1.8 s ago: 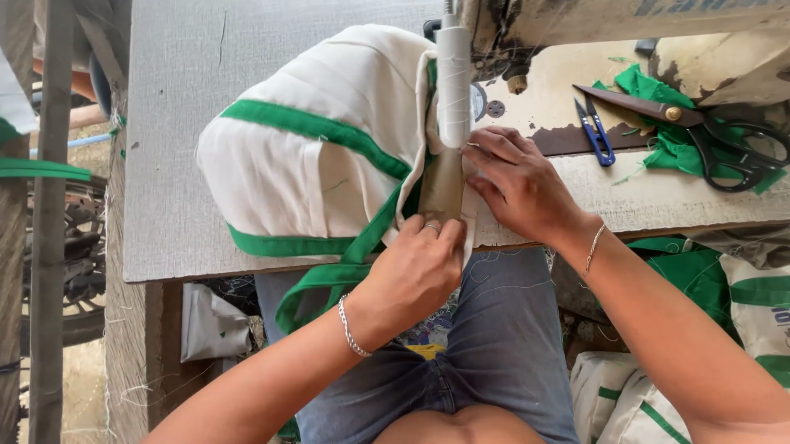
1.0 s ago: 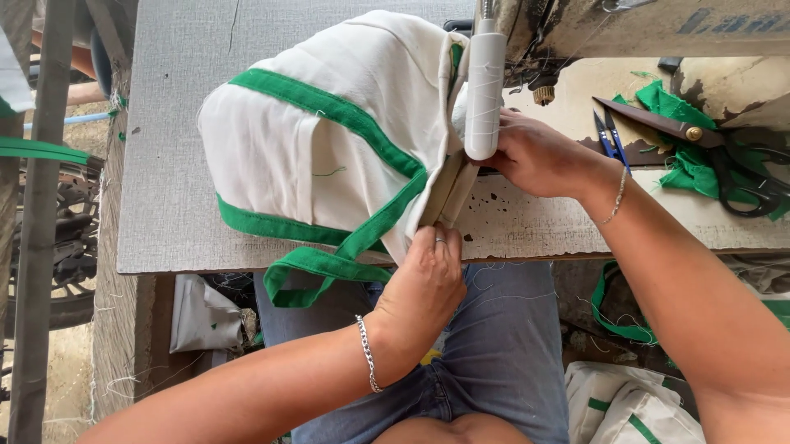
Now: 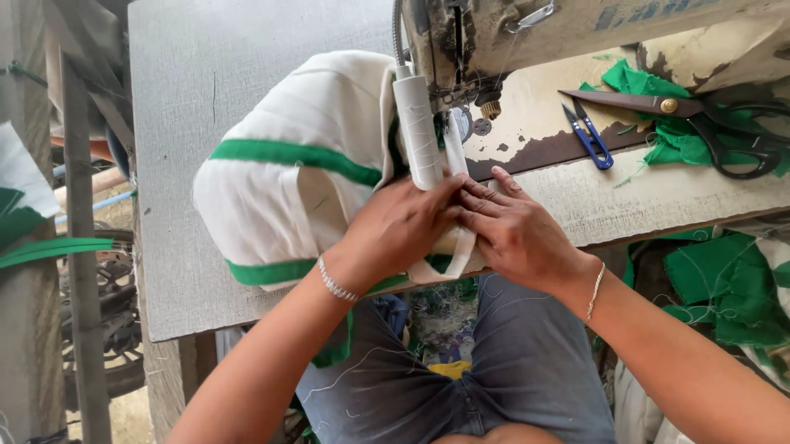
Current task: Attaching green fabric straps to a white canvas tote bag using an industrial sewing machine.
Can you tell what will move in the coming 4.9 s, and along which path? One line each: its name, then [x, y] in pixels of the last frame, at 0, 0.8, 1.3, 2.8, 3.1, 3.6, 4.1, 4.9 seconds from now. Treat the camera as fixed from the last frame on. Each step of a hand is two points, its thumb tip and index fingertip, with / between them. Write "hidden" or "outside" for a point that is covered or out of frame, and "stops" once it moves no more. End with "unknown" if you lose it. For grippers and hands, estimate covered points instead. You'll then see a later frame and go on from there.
white canvas tote bag with green straps: [323, 173] [322, 173] [328, 179] [303, 145] [306, 155] [308, 163] [303, 167] [314, 167]
left hand: [459, 209]/[459, 185] [457, 221]/[462, 173] [459, 223]/[456, 177] [406, 215]/[424, 203] [420, 227]/[450, 186] [417, 231]/[438, 200] [434, 245]/[438, 217] [446, 195]/[448, 198]
right hand: [468, 225]/[444, 207] [465, 227]/[447, 211] [471, 236]/[452, 208] [440, 223]/[432, 217] [456, 225]/[447, 221] [463, 219]/[452, 220] [465, 178]/[446, 167] [462, 233]/[446, 207]

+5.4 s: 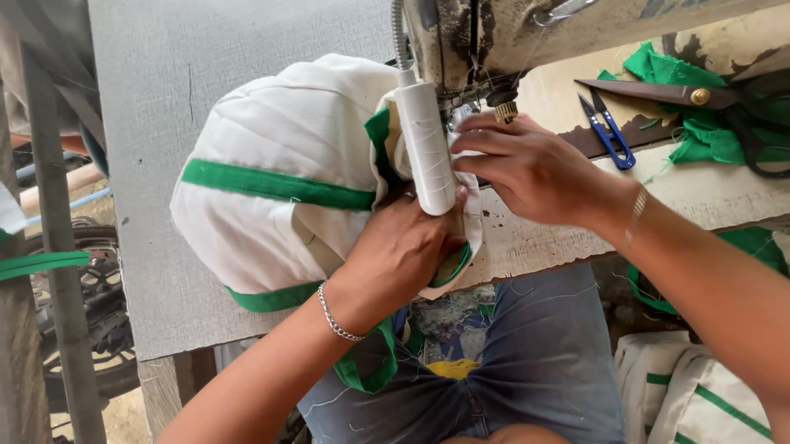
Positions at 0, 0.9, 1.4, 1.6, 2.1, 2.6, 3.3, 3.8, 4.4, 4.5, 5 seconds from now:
white canvas tote bag with green straps: [315, 183] [305, 171] [308, 173] [307, 175] [307, 176] [303, 180] [302, 173] [302, 167] [316, 167] [315, 169] [322, 176]
left hand: [463, 230]/[464, 192] [434, 244]/[455, 201] [447, 254]/[463, 208] [447, 254]/[464, 205] [445, 255]/[463, 205] [447, 256]/[462, 206] [445, 238]/[459, 201] [454, 225]/[465, 184] [455, 218]/[459, 165] [457, 220]/[460, 162] [419, 205]/[466, 168]
right hand: [482, 174]/[458, 169] [454, 170]/[451, 151] [458, 184]/[459, 144] [461, 186]/[460, 149] [468, 184]/[459, 140] [467, 186]/[458, 147] [479, 162]/[497, 162] [483, 167]/[449, 147] [476, 214]/[460, 208] [477, 216]/[459, 210] [478, 169]/[465, 160]

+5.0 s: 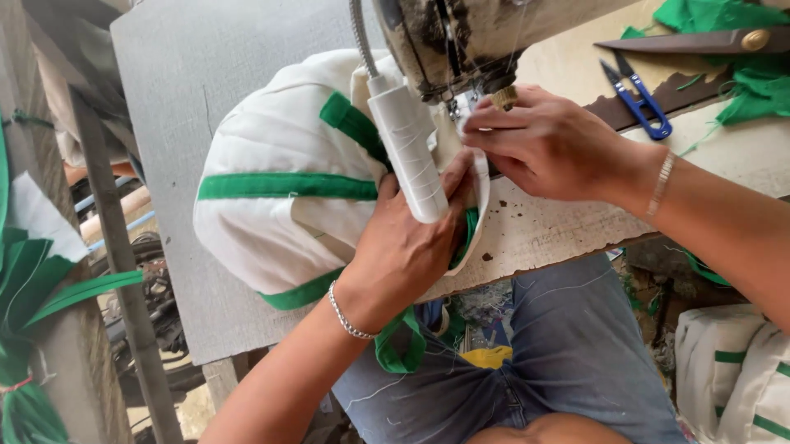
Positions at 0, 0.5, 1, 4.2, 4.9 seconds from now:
white canvas tote bag with green straps: [323, 183] [314, 186] [301, 172] [234, 217] [246, 230]
left hand: [425, 200]/[469, 156] [447, 215]/[471, 164] [438, 201]/[455, 166] [368, 298]/[355, 289] [375, 272]/[367, 272]
right hand: [484, 155]/[469, 147] [476, 154]/[460, 132] [476, 137]/[454, 114] unknown

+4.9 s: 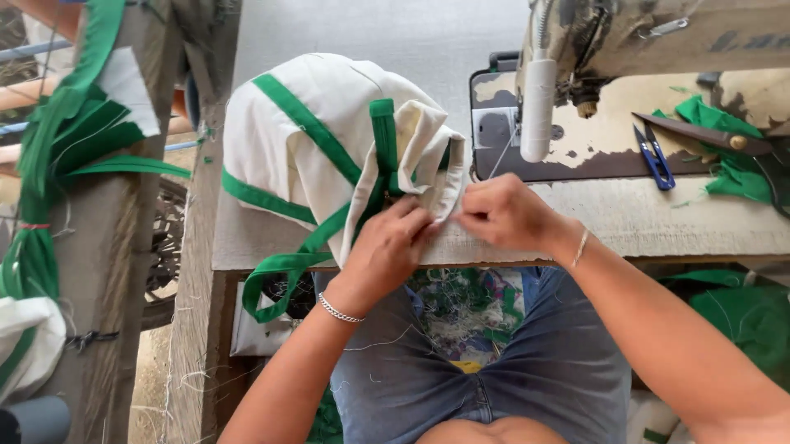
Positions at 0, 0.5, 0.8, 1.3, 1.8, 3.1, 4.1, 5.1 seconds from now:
white canvas tote bag with green straps: [342, 150] [345, 172] [392, 186] [390, 169] [393, 175] [397, 180] [386, 189] [386, 186]
blue thread snips: [654, 158] [654, 158] [638, 147] [630, 206] [473, 271] [507, 274] [486, 299] [510, 291]
left hand: [435, 224]/[426, 223] [392, 221]/[395, 232] [458, 288]/[450, 239] [433, 241]/[441, 234] [434, 247]/[446, 242] [467, 295]/[471, 302] [452, 305]/[437, 317] [463, 248]/[457, 208]
right hand: [464, 205]/[482, 207] [567, 163]/[581, 145] [623, 167]/[643, 143] [633, 202]/[623, 198] [461, 280]/[462, 267] [476, 270]/[496, 290] [484, 308]/[486, 297] [480, 291]/[484, 300]

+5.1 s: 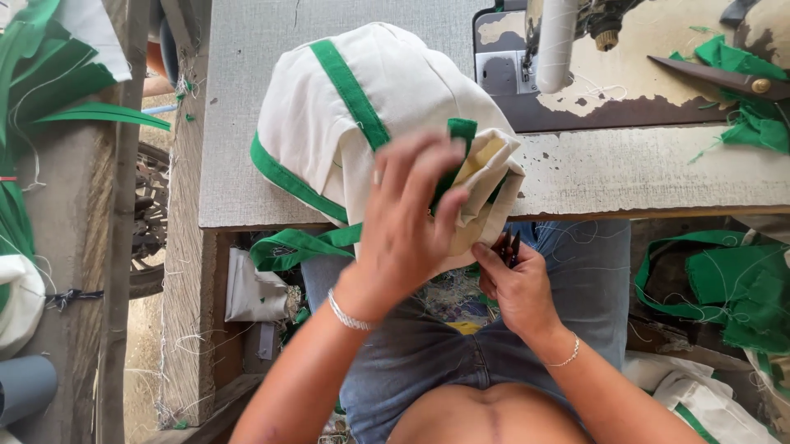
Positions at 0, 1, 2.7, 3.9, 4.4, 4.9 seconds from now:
white canvas tote bag with green straps: [380, 136] [323, 158] outside [321, 134] [358, 123] [353, 139]
blue thread snips: [510, 249] [609, 116] [603, 107] stops
left hand: [464, 197]/[459, 151] outside unknown
right hand: [478, 251]/[482, 260] [543, 155]/[561, 127] unknown

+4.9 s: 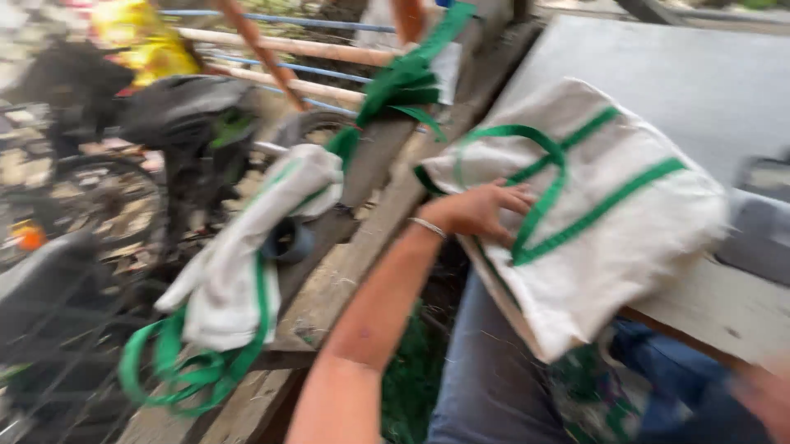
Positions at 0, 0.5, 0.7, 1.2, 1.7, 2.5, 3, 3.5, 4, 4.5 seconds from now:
white canvas tote bag with green straps: [580, 210] [538, 213] [541, 215] [564, 217] [586, 221] [585, 219] [599, 227] [608, 234] [622, 237] [586, 222]
blue thread snips: outside outside outside outside outside [740, 257] outside outside outside [760, 262]
left hand: [515, 248]/[537, 221] [656, 229]/[670, 165] [642, 256]/[651, 192] [680, 276]/[719, 227] [699, 229]/[695, 236] [695, 230]/[689, 235] [718, 271]/[693, 275] [729, 333]/[749, 296] [758, 256]/[760, 266] [538, 262]/[537, 264]
right hand: [722, 331]/[716, 329] [655, 209]/[664, 205] [689, 261]/[690, 276] [722, 294]/[716, 303] outside [722, 269]/[735, 252] [769, 263]/[777, 246] outside [740, 304]/[783, 291] [746, 268]/[766, 258]

